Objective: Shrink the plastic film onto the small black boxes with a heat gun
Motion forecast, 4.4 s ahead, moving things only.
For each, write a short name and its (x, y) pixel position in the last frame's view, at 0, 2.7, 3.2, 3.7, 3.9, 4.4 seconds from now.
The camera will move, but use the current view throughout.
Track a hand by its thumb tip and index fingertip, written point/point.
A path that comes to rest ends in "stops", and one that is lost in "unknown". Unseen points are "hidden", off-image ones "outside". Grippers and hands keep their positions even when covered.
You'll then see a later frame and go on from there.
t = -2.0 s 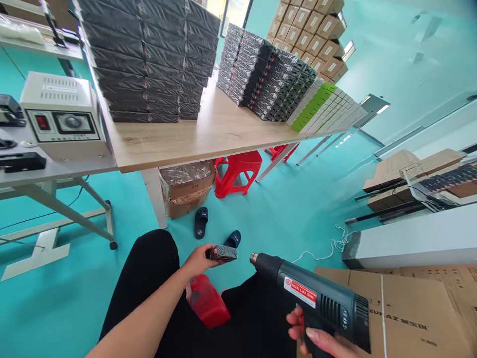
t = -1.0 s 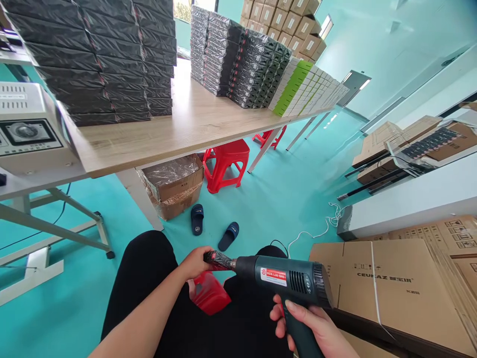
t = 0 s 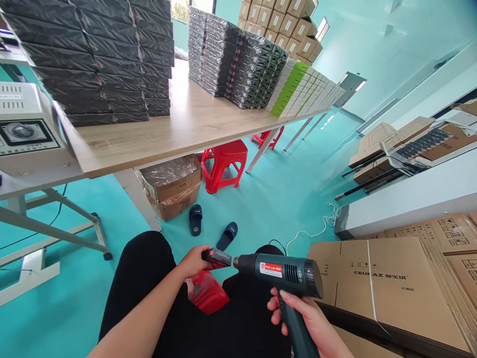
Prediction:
small black box in plastic film: (217, 259) hidden (200, 256) (197, 247) (198, 245) (203, 250)
dark teal heat gun: (283, 275) (261, 269) (254, 255) (251, 253) (246, 280) (281, 268)
right hand: (282, 288)/(273, 291) (262, 285)/(252, 287) (251, 267)/(244, 267) (251, 280)/(244, 278) (249, 296)/(240, 294) (279, 279)/(268, 278)

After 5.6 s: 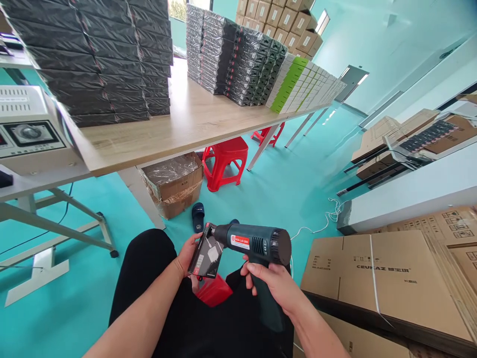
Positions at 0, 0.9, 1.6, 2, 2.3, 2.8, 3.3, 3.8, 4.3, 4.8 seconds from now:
small black box in plastic film: (206, 253) (205, 253) (206, 249) (207, 247) (205, 245) (198, 236) (197, 238) (190, 237) (193, 238) (194, 236)
dark teal heat gun: (253, 246) (255, 235) (262, 243) (259, 262) (265, 268) (248, 267) (259, 262) (246, 261) (255, 255) (259, 256)
left hand: (205, 235)/(213, 243) (205, 235)/(213, 243) (202, 233)/(212, 242) (200, 232)/(210, 239) (197, 230)/(209, 235) (196, 230)/(203, 229) (189, 226)/(197, 226) (190, 227)/(198, 233) (189, 227)/(195, 234) (186, 227)/(196, 234)
right hand: (251, 272)/(243, 270) (256, 249)/(248, 248) (264, 262)/(258, 262) (261, 283)/(255, 283) (262, 292)/(254, 290) (251, 289)/(243, 289) (254, 281)/(247, 279) (248, 279)/(240, 276) (249, 274)/(242, 272) (258, 270)/(250, 269)

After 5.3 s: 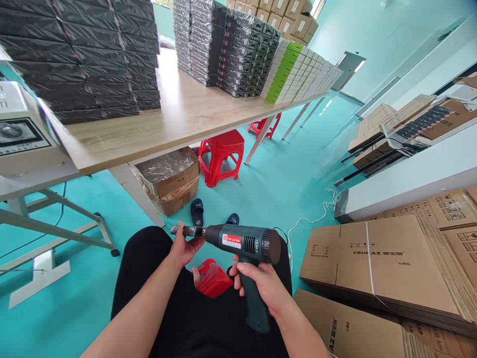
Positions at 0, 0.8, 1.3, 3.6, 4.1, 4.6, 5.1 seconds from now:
small black box in plastic film: (189, 232) (193, 231) (192, 230) (200, 246) (197, 242) (195, 238) (189, 233)
dark teal heat gun: (246, 246) (261, 249) (271, 255) (254, 269) (252, 269) (257, 270) (269, 263)
left hand: (183, 222)/(191, 230) (181, 222)/(191, 228) (186, 233)/(190, 225) (196, 236)/(198, 235) (190, 234)/(194, 233) (187, 233)/(189, 232) (182, 222)/(201, 227)
right hand: (237, 266)/(229, 264) (262, 264)/(252, 262) (271, 271)/(260, 269) (259, 293)/(251, 291) (255, 292)/(248, 290) (257, 292)/(248, 288) (273, 283)/(261, 281)

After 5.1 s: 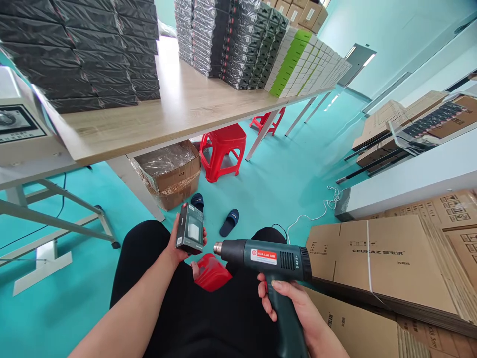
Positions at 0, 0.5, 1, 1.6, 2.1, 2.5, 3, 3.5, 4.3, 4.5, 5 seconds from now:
small black box in plastic film: (191, 228) (200, 234) (202, 238) (200, 239) (199, 234) (199, 237) (202, 233) (200, 231) (186, 226) (187, 229) (197, 225)
dark teal heat gun: (271, 261) (273, 245) (268, 236) (246, 231) (227, 273) (242, 221) (265, 222) (253, 242) (243, 240) (243, 244) (250, 236)
left hand: (183, 217)/(202, 222) (195, 220)/(211, 224) (199, 223)/(215, 231) (199, 223)/(212, 231) (196, 222)/(207, 226) (195, 222)/(207, 227) (194, 221)/(205, 225) (193, 220)/(204, 224) (186, 218)/(195, 224) stops
right hand: (274, 281)/(262, 278) (274, 256)/(264, 254) (269, 245)/(259, 245) (246, 256)/(238, 252) (239, 301)/(236, 305) (242, 238)/(235, 235) (258, 233)/(253, 233) (256, 262)/(250, 259) (242, 260)/(234, 257) (240, 262)/(233, 261) (242, 255)/(236, 252)

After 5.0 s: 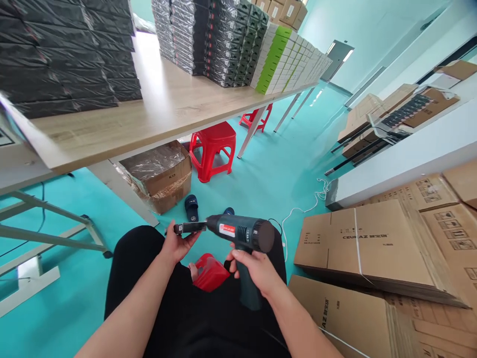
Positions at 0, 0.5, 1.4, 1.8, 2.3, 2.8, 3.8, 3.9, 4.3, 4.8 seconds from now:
small black box in plastic film: (190, 228) (187, 228) (187, 229) (185, 230) (190, 234) (197, 246) (199, 241) (203, 237) (204, 236) (200, 241)
dark teal heat gun: (242, 234) (247, 238) (262, 246) (254, 255) (257, 261) (264, 242) (267, 245) (272, 242) (266, 246) (268, 238)
left hand: (176, 222)/(184, 226) (175, 222)/(185, 224) (181, 234)/(179, 230) (177, 233)/(177, 229) (181, 232)/(183, 229) (192, 238)/(195, 236) (194, 242)/(197, 233) (195, 241)/(198, 231) (197, 241)/(198, 233) (193, 242)/(196, 233)
right hand: (235, 254)/(229, 251) (243, 253)/(237, 252) (262, 263)/(253, 260) (256, 275)/(246, 271) (256, 280)/(246, 277) (265, 261)/(253, 258) (268, 264)/(257, 261) (274, 258)/(263, 256) (267, 263)/(258, 261) (267, 252)/(258, 251)

